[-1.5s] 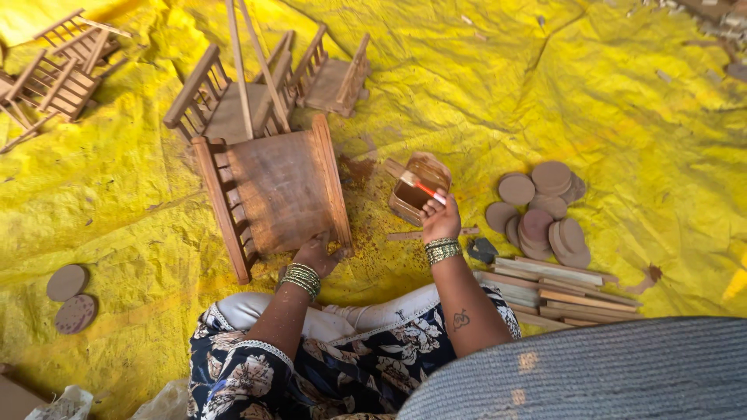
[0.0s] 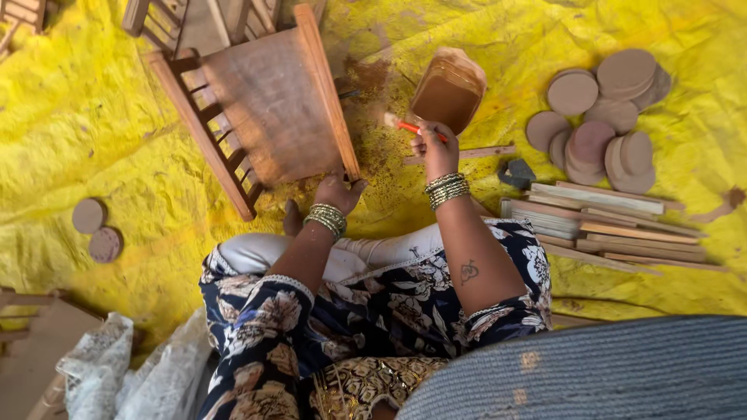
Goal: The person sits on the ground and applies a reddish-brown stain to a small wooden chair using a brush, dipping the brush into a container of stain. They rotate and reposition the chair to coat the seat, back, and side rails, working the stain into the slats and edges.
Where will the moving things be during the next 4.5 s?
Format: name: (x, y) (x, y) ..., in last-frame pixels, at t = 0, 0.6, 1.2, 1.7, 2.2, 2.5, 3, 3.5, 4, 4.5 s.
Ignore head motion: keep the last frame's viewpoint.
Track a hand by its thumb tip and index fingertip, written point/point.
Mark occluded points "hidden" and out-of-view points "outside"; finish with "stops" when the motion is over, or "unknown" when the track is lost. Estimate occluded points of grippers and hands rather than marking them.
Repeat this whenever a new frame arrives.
small stained wooden chair: (263, 111) (291, 93) stops
orange-handled paintbrush: (411, 127) (417, 118) (411, 116) (404, 120) (406, 119) (405, 115) (402, 122) (399, 125) (391, 127) (399, 121)
left hand: (370, 179)/(342, 162) (386, 167)/(367, 161) (387, 163)/(367, 158) (386, 164)/(367, 158) (386, 164)/(365, 156) (384, 166)/(367, 157) (386, 165)/(367, 156) (384, 166)/(366, 157) (382, 167)/(362, 157) (384, 167)/(360, 160)
right hand: (423, 117)/(418, 117) (435, 96)/(421, 102) (423, 94)/(417, 100) (416, 101)/(405, 105) (418, 101)/(409, 106) (421, 105)/(410, 104) (406, 109)/(396, 109) (408, 111)/(397, 112) (398, 116)/(388, 117) (407, 109)/(398, 109)

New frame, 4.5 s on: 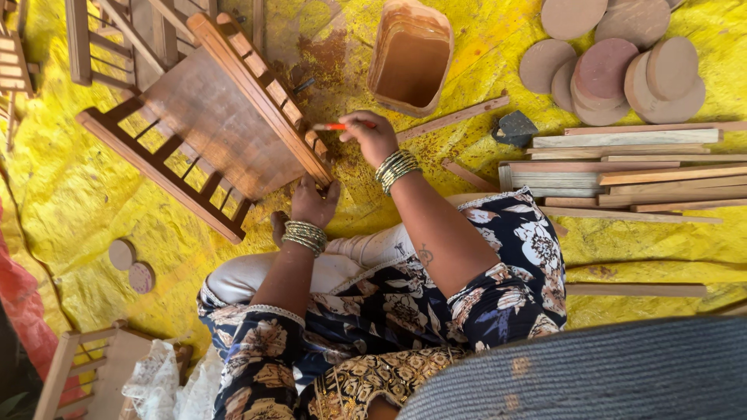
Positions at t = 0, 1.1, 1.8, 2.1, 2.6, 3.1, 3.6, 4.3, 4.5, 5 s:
small stained wooden chair: (215, 124) (130, 184) (115, 219) (111, 215) (118, 215) (119, 226) (109, 217) (100, 229) (102, 232) (111, 233)
orange-handled paintbrush: (338, 126) (268, 174) (151, 220) (155, 220) (149, 220) (137, 221) (283, 222) (242, 235) (237, 241) (251, 241)
left hand: (344, 177)/(318, 173) (121, 206)/(96, 216) (114, 231)/(95, 235) (111, 230)/(96, 232) (114, 227)/(97, 230) (84, 233)/(92, 221) (97, 228)/(89, 215) (140, 241)/(91, 224) (143, 243)/(91, 226) (161, 249)/(103, 227)
right hand: (342, 110)/(334, 112) (271, 179)/(277, 168) (148, 227)/(155, 215) (151, 225)/(160, 215) (147, 225)/(152, 214) (123, 223)/(142, 216) (286, 232)/(289, 218) (245, 245)/(239, 231) (241, 253)/(233, 237) (248, 248)/(253, 240)

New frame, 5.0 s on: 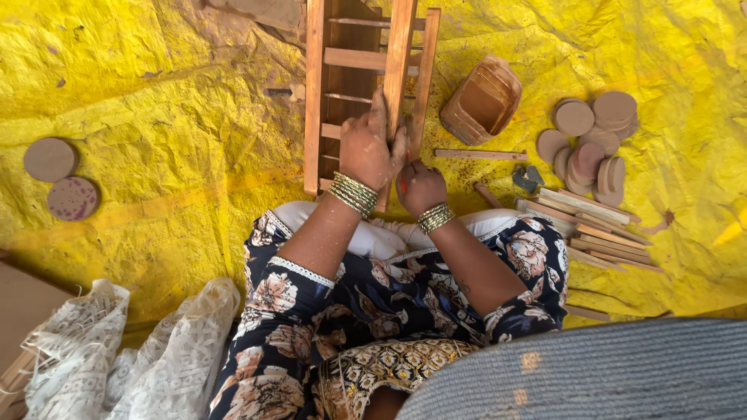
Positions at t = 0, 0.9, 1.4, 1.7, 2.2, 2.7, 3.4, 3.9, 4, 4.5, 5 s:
small stained wooden chair: (366, 93) (368, 90) (356, 92) (362, 86) (352, 85) (355, 83) (357, 84) (393, 87) (396, 85) (400, 82) (389, 79)
orange-handled paintbrush: (405, 169) (410, 156) (388, 167) (412, 154) (407, 158) (404, 151) (421, 140) (436, 103) (429, 101) (437, 109) (429, 163)
left hand: (403, 130)/(373, 84) (396, 131)/(372, 82) (384, 130)/(358, 82) (386, 128)/(361, 79) (377, 124)/(351, 76) (379, 121)/(353, 73) (380, 127)/(356, 77) (410, 150)/(398, 101) (412, 148)/(401, 99) (412, 145)/(402, 96) (400, 137)/(387, 85)
right hand: (399, 174)/(405, 169) (407, 175)/(408, 158) (387, 189)/(383, 174) (408, 175)/(408, 157) (403, 173)/(404, 159) (398, 169)/(401, 158) (421, 152)/(422, 140) (431, 95)/(434, 105) (429, 89)/(432, 103) (429, 103)/(434, 111) (427, 173)/(427, 164)

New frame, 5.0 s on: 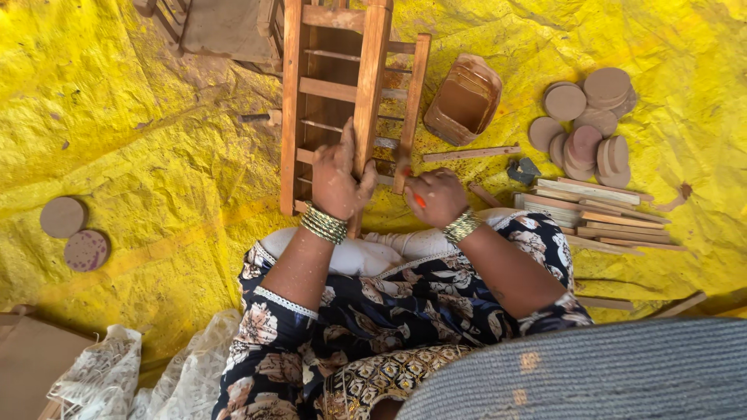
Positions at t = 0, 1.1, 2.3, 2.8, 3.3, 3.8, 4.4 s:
small stained wooden chair: (348, 110) (309, 104) (318, 98) (317, 99) (309, 101) (291, 101) (285, 87)
orange-handled paintbrush: (410, 181) (486, 132) (509, 123) (510, 117) (491, 125) (381, 140) (330, 107)
left hand: (369, 164)/(346, 117) (303, 132)/(276, 96) (323, 127)/(285, 94) (329, 133)/(289, 93) (326, 133)/(282, 96) (327, 138)/(278, 98) (321, 130)/(274, 86)
right hand: (409, 192)/(408, 182) (488, 135)/(489, 132) (520, 111)/(514, 122) (517, 110)/(515, 113) (490, 124)/(490, 124) (385, 153)/(383, 135) (332, 134)/(327, 108)

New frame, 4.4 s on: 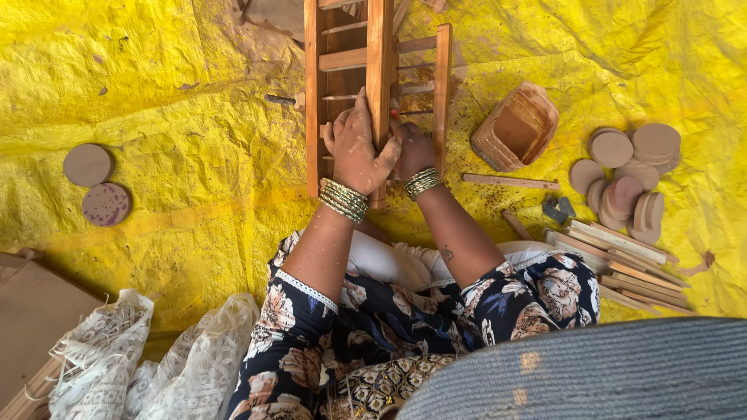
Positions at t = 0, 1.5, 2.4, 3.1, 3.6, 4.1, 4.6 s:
orange-handled paintbrush: (396, 117) (400, 133) (428, 126) (420, 129) (403, 138) (433, 132) (405, 134)
left hand: (399, 144)/(361, 90) (388, 148)/(360, 89) stops
right hand: (391, 144)/(393, 118) (401, 144)/(400, 133) (421, 141)/(423, 130) (413, 142)/(416, 127) (403, 151)/(402, 132) (427, 139)/(434, 128) (402, 145)/(405, 132)

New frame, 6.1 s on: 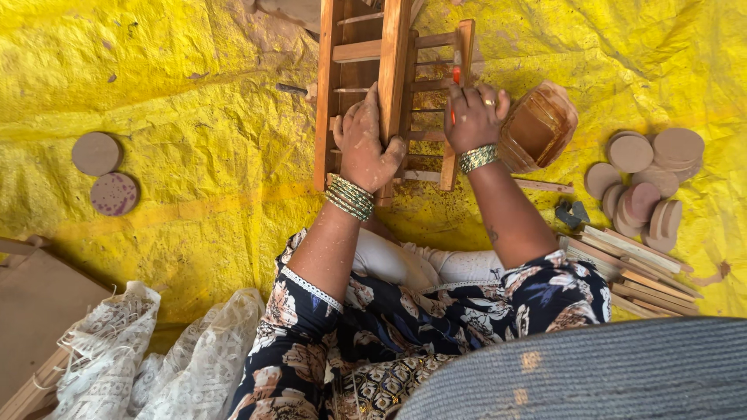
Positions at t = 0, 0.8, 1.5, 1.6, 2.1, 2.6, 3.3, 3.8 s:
orange-handled paintbrush: (455, 84) (443, 71) (410, 82) (416, 82) (433, 85) (456, 75) (420, 90) (455, 79)
right hand: (453, 99)/(452, 86) (438, 81)/(437, 72) (412, 102)/(409, 86) (416, 100)/(414, 86) (430, 100)/(429, 89) (450, 87)/(450, 82) (417, 103)/(418, 89) (449, 98)/(453, 82)

